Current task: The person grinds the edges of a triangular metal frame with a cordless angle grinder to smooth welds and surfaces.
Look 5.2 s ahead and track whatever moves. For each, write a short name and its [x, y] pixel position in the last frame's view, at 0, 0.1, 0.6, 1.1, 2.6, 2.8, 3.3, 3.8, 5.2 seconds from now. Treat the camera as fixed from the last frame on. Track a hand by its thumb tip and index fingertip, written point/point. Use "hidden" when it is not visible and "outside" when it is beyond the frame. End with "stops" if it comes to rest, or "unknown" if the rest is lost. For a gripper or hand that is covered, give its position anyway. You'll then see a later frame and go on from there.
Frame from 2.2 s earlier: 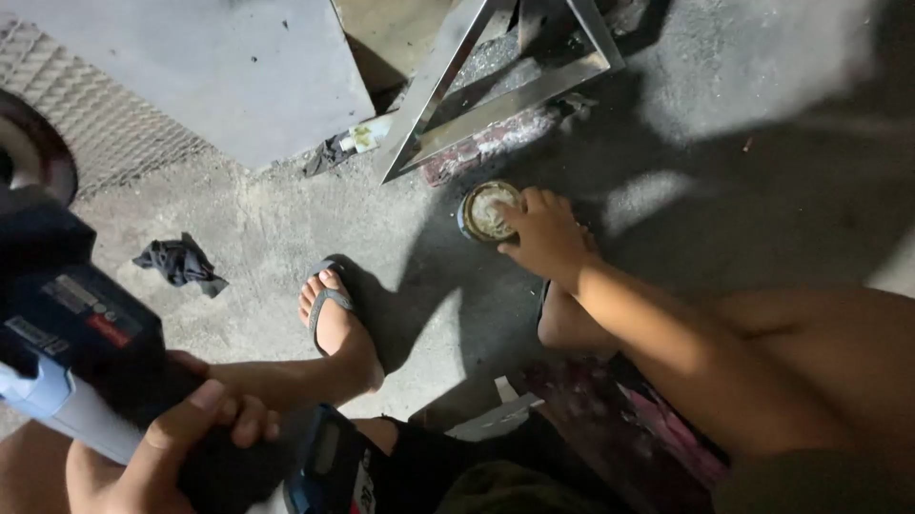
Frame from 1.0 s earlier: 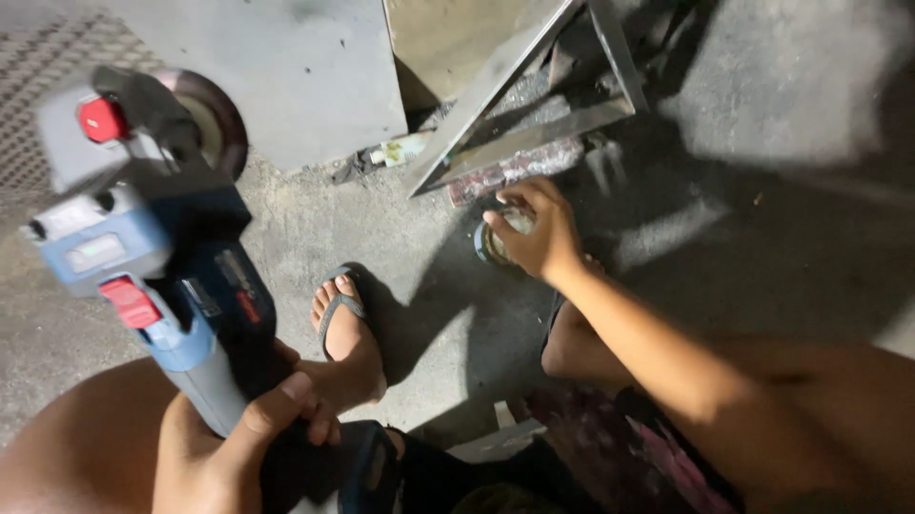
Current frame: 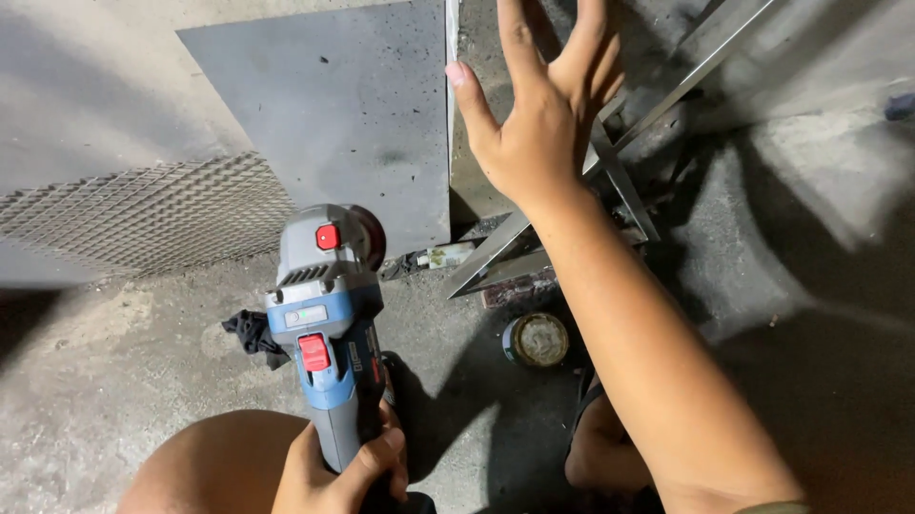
blue and grey cordless angle grinder: [332, 357] [332, 358] [337, 354] [329, 356] [330, 358] [335, 362] [341, 365] [347, 362] [351, 364]
left hand: [389, 445]/[391, 420] [391, 444]/[391, 421] [391, 448]/[388, 417] [382, 451]/[384, 410] [382, 449]/[381, 413] [382, 450]/[379, 412] [392, 459]/[382, 408] stops
right hand: [449, 64]/outside [455, 72]/outside [484, 83]/outside [483, 95]/[536, 0] [490, 85]/outside [485, 95]/[549, 9] [485, 101]/[538, 3] [486, 95]/[547, 0] [478, 67]/outside

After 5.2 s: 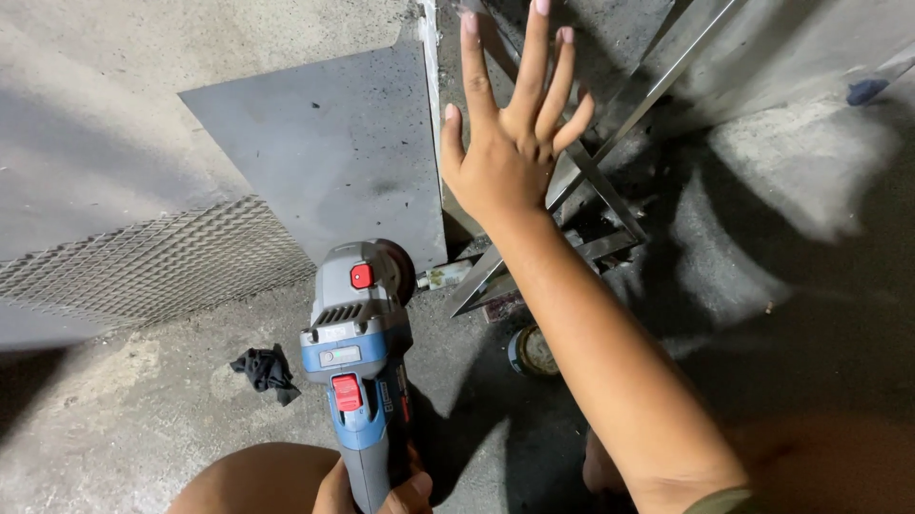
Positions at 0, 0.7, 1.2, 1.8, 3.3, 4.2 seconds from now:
right hand: [455, 105]/[467, 26] [495, 106]/[462, 37] [496, 143]/[518, 65] [492, 110]/[553, 53] [480, 147]/[548, 96] [450, 125]/[488, 57]

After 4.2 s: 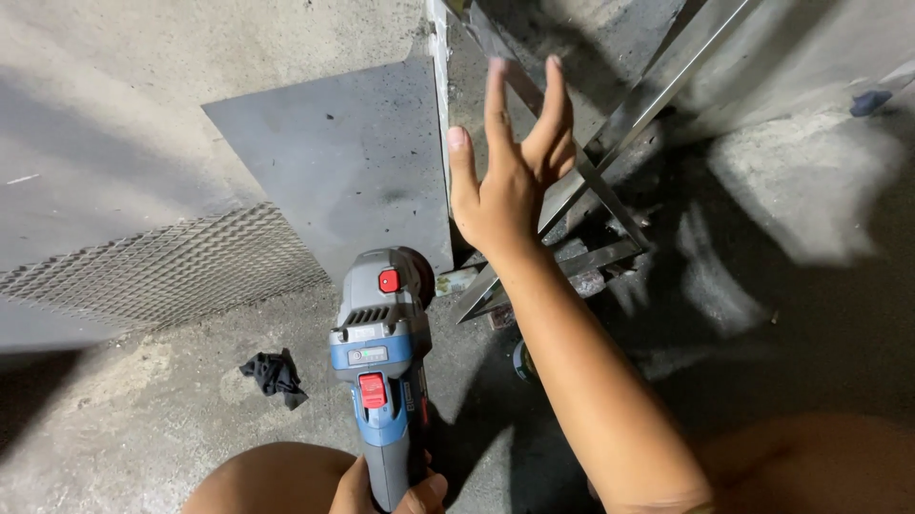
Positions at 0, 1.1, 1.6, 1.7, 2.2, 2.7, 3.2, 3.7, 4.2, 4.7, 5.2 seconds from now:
blue and grey cordless angle grinder: [383, 391] [441, 424] [473, 437] [480, 429] [582, 329] [555, 245] [556, 232] [555, 235] [545, 221] stops
left hand: [430, 478]/[416, 451] [480, 487]/[472, 479] [512, 493]/[503, 480] [516, 487]/[508, 474] [615, 418]/[554, 367] [590, 309]/[534, 264] [569, 298]/[540, 261] [570, 303]/[537, 262] [566, 287]/[530, 247] [567, 289]/[530, 245] [559, 294]/[525, 249]
right hand: [454, 131]/[492, 65] outside outside outside [564, 282]/[592, 264] [517, 210]/[588, 173] [536, 205]/[594, 170] [534, 212]/[591, 175] [514, 196]/[583, 150] [523, 197]/[590, 147] [519, 202]/[585, 149]

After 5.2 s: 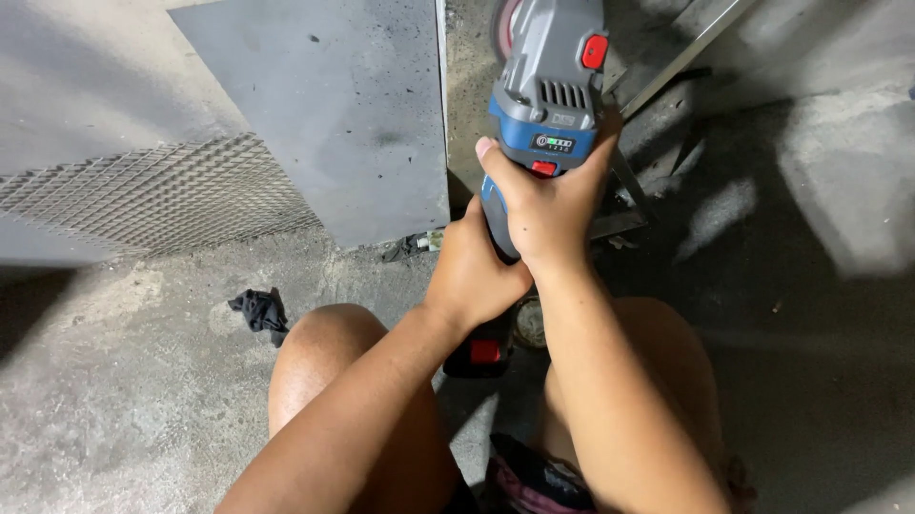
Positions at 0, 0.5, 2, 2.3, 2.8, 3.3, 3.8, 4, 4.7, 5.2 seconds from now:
blue and grey cordless angle grinder: [522, 180] [511, 151] [512, 159] [524, 172] [546, 194] [531, 181] [540, 193] [534, 182] [528, 181] [538, 198]
left hand: [531, 255]/[504, 205] [531, 229]/[503, 181] [534, 238]/[503, 185] [538, 249]/[509, 200] [564, 255]/[527, 217] [560, 239]/[520, 207] [566, 253]/[526, 217] [559, 242]/[520, 206] [552, 239]/[514, 206] [562, 259]/[519, 222]
right hand: [496, 150]/[572, 95] [471, 117]/[556, 59] [473, 130]/[552, 68] [494, 141]/[574, 90] [509, 168]/[591, 114] [485, 151]/[571, 98] [501, 165]/[578, 122] [491, 153]/[574, 101] [481, 147]/[566, 103] [501, 169]/[577, 130]

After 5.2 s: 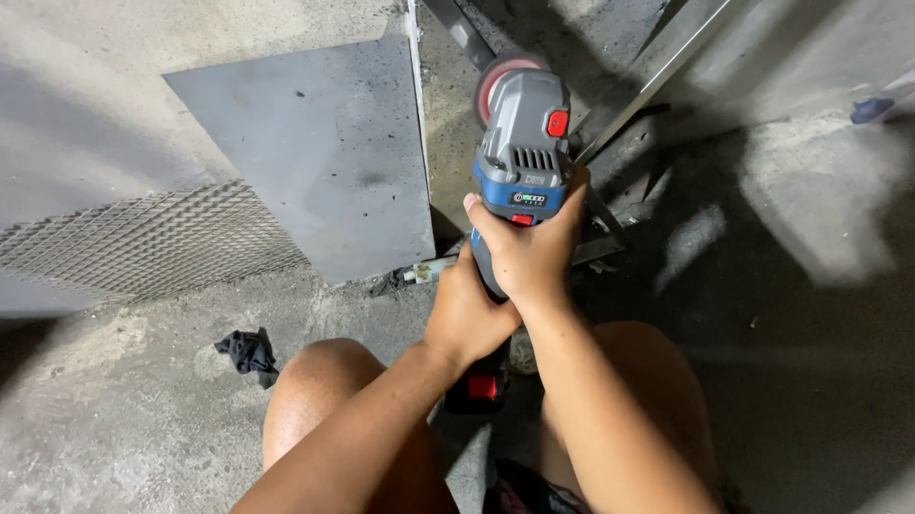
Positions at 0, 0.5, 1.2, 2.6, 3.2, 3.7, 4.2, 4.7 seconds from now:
blue and grey cordless angle grinder: [508, 227] [509, 229] [505, 228] [508, 230] [479, 214] [460, 207] [498, 233] [500, 235]
left hand: [532, 283]/[492, 249] [534, 283]/[494, 251] [534, 278]/[494, 248] [535, 287]/[495, 257] [530, 271]/[490, 246] [520, 268]/[482, 244] [532, 284]/[496, 259] [529, 285]/[494, 256]
right hand: [471, 202]/[537, 165] [472, 204]/[541, 162] [467, 203]/[538, 155] [475, 208]/[541, 164] [441, 197]/[513, 142] [413, 188]/[483, 129] [461, 204]/[532, 162] [462, 206]/[532, 164]

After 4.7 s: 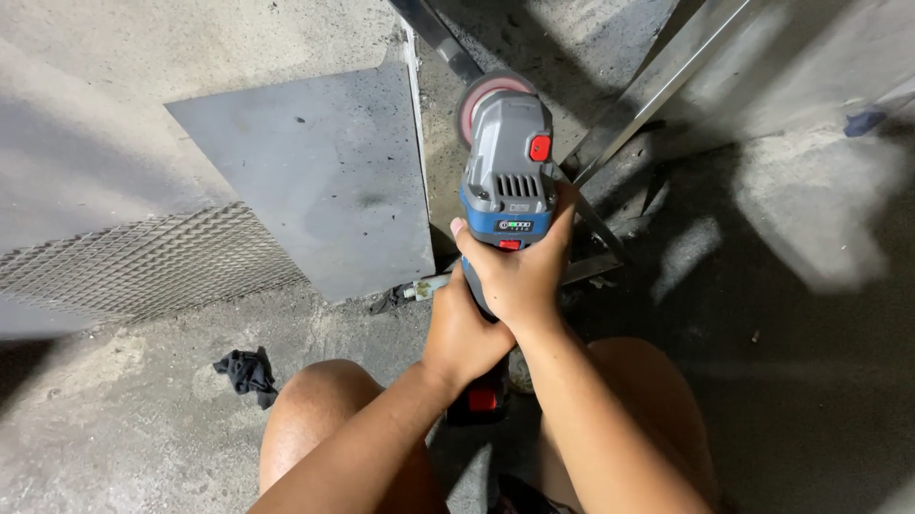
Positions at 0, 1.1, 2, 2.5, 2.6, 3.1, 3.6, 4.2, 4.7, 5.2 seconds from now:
blue and grey cordless angle grinder: [497, 251] [500, 252] [502, 250] [491, 246] [494, 248] [492, 242] [481, 212] [484, 220] [490, 229] [492, 239]
left hand: [527, 301]/[492, 272] [522, 302]/[486, 267] [520, 305]/[486, 272] [513, 297]/[481, 264] [517, 299]/[482, 263] [517, 290]/[476, 254] [515, 267]/[476, 237] [512, 269]/[469, 235] [517, 278]/[474, 239] [519, 289]/[483, 256]
right hand: [460, 224]/[527, 183] [462, 221]/[536, 179] [470, 219]/[541, 178] [446, 216]/[520, 170] [455, 220]/[526, 181] [457, 218]/[526, 172] [427, 189]/[502, 134] [438, 193]/[509, 143] [449, 202]/[517, 161] [451, 210]/[521, 169]

